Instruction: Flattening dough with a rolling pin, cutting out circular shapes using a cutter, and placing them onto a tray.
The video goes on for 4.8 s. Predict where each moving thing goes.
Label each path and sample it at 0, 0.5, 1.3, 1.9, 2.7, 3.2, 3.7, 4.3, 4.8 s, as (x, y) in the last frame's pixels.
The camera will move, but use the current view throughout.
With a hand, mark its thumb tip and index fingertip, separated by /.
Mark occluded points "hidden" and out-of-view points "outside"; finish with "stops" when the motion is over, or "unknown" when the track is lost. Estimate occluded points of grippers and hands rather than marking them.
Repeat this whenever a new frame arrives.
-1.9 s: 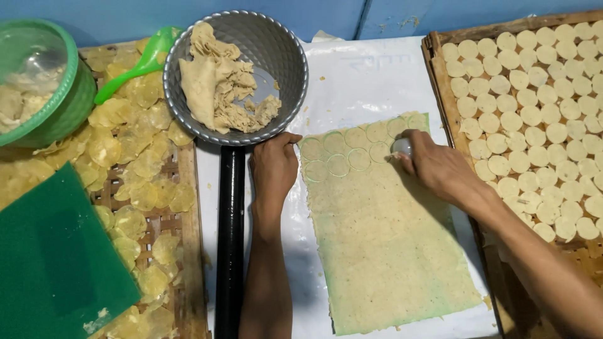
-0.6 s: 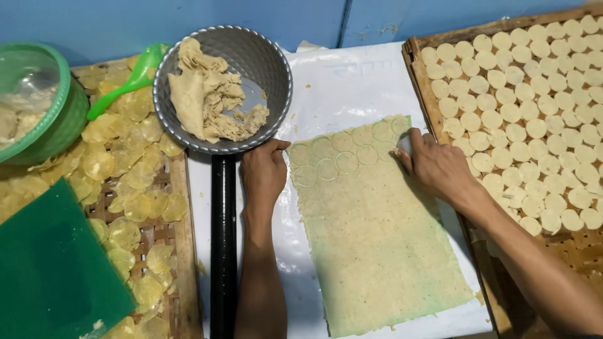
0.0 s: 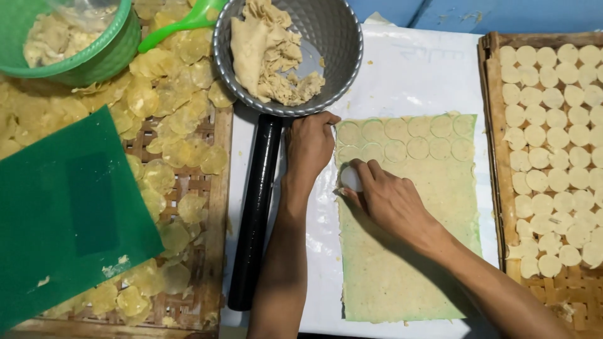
small translucent round cutter: (351, 177) (346, 175) (384, 181) (371, 173) (407, 175) (395, 173) (391, 176) (417, 175) (414, 170)
right hand: (345, 190)/(352, 165) (344, 184)/(355, 164) (380, 190)/(386, 169) (365, 180)/(377, 163) (402, 184)/(411, 162) (384, 180)/(400, 167) (390, 184)/(395, 167) (413, 180)/(420, 163) (411, 176)/(421, 163)

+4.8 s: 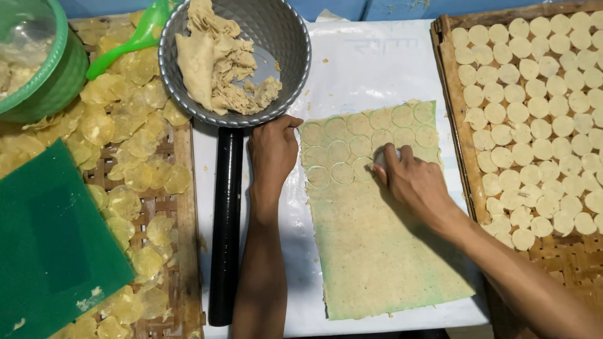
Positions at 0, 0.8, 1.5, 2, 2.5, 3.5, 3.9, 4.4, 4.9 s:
small translucent round cutter: (382, 159) (410, 162) (403, 157) (419, 155) (426, 160) (431, 129) (432, 112) (330, 174) (315, 175)
green board with flattened dough sheet: (383, 210) (383, 210) (383, 210) (383, 210) (383, 210) (383, 210) (378, 198) (376, 192) (376, 192)
left hand: (284, 133)/(301, 125) (283, 133)/(300, 126) (283, 134)/(301, 126) (282, 135)/(300, 127) (283, 136)/(300, 128) (284, 137)/(293, 130) (292, 136)/(299, 119) (290, 130)/(299, 111) (292, 131)/(300, 111)
right hand: (378, 165)/(388, 150) (402, 171)/(414, 151) (397, 161)/(410, 155) (413, 164)/(426, 150) (422, 167)/(434, 153) (428, 119)/(432, 118) (432, 93)/(419, 106) (324, 188)/(335, 161) (305, 182)/(327, 166)

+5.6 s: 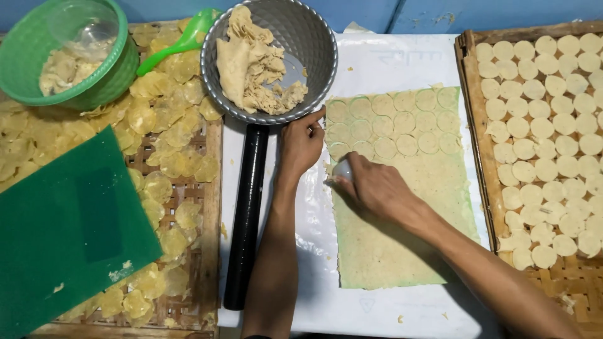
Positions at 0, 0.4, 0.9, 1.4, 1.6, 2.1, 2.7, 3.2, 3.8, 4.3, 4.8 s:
small translucent round cutter: (343, 170) (367, 173) (363, 173) (363, 173) (389, 166) (385, 166) (382, 166) (413, 168) (405, 169) (404, 168) (429, 166)
right hand: (337, 180)/(346, 164) (362, 180)/(370, 161) (361, 182)/(367, 165) (359, 181)/(365, 165) (387, 172)/(392, 156) (377, 173)/(393, 161) (378, 172)/(387, 158) (409, 176)/(415, 158) (402, 174)/(410, 162) (399, 173)/(408, 162) (425, 172)/(433, 158)

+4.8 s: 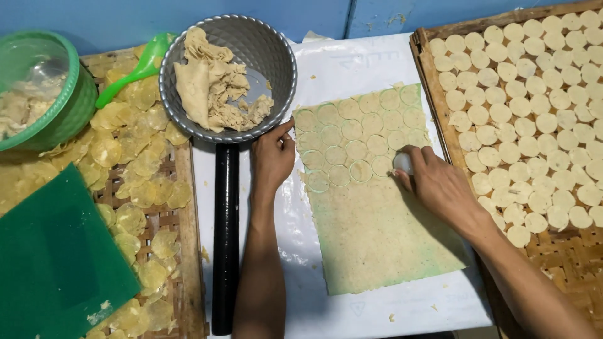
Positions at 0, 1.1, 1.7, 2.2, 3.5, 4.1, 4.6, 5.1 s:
small translucent round cutter: (403, 163) (424, 153) (423, 156) (423, 151) (319, 204) (394, 298) (360, 206) (332, 164)
green board with flattened dough sheet: (375, 189) (375, 189) (375, 189) (375, 189) (375, 189) (380, 183) (365, 156) (365, 156)
right hand: (399, 169)/(407, 154) (419, 160)/(430, 145) (415, 160)/(433, 154) (419, 158)/(432, 146) (314, 212)/(320, 190) (380, 306)/(394, 291) (356, 214)/(368, 192) (324, 173)/(336, 151)

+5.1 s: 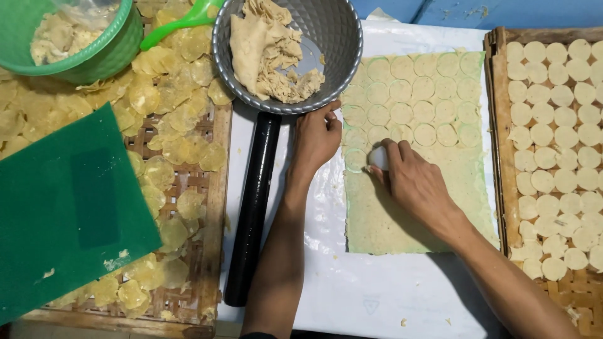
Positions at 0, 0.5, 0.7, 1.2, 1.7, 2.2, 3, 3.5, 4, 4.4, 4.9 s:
small translucent round cutter: (380, 158) (378, 155) (377, 158) (425, 154) (408, 159) (402, 156) (438, 158) (429, 157) (428, 159) (436, 158) (457, 162)
left hand: (334, 123)/(339, 107) (334, 123)/(340, 106) (335, 124)/(341, 107) (338, 114)/(340, 124) (344, 116)/(338, 130) (342, 117)/(338, 130) (339, 118)/(335, 132) stops
right hand: (372, 166)/(385, 145) (370, 162)/(384, 144) (374, 165)/(386, 147) (421, 159)/(432, 148) (402, 168)/(409, 147) (401, 165)/(410, 150) (435, 166)/(443, 148) (422, 161)/(439, 152) (425, 167)/(437, 158) (433, 166)/(440, 153) (448, 166)/(462, 149)

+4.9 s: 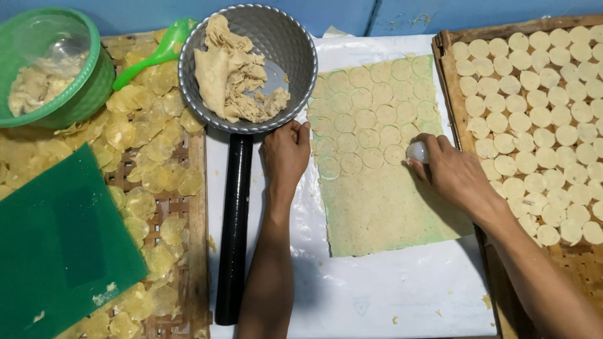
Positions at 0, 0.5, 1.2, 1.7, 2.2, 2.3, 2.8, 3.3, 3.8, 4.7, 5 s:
small translucent round cutter: (418, 153) (418, 150) (449, 150) (438, 146) (438, 145) (443, 143) (330, 187) (326, 185) (355, 179) (350, 183) (352, 183)
right hand: (411, 158)/(423, 140) (414, 156)/(424, 147) (444, 155)/(459, 137) (431, 146)/(449, 146) (428, 152)/(449, 149) (431, 150)/(452, 146) (325, 198)/(333, 177) (320, 192)/(335, 175) (352, 186)/(361, 166) (345, 191)/(351, 173) (346, 192)/(352, 172)

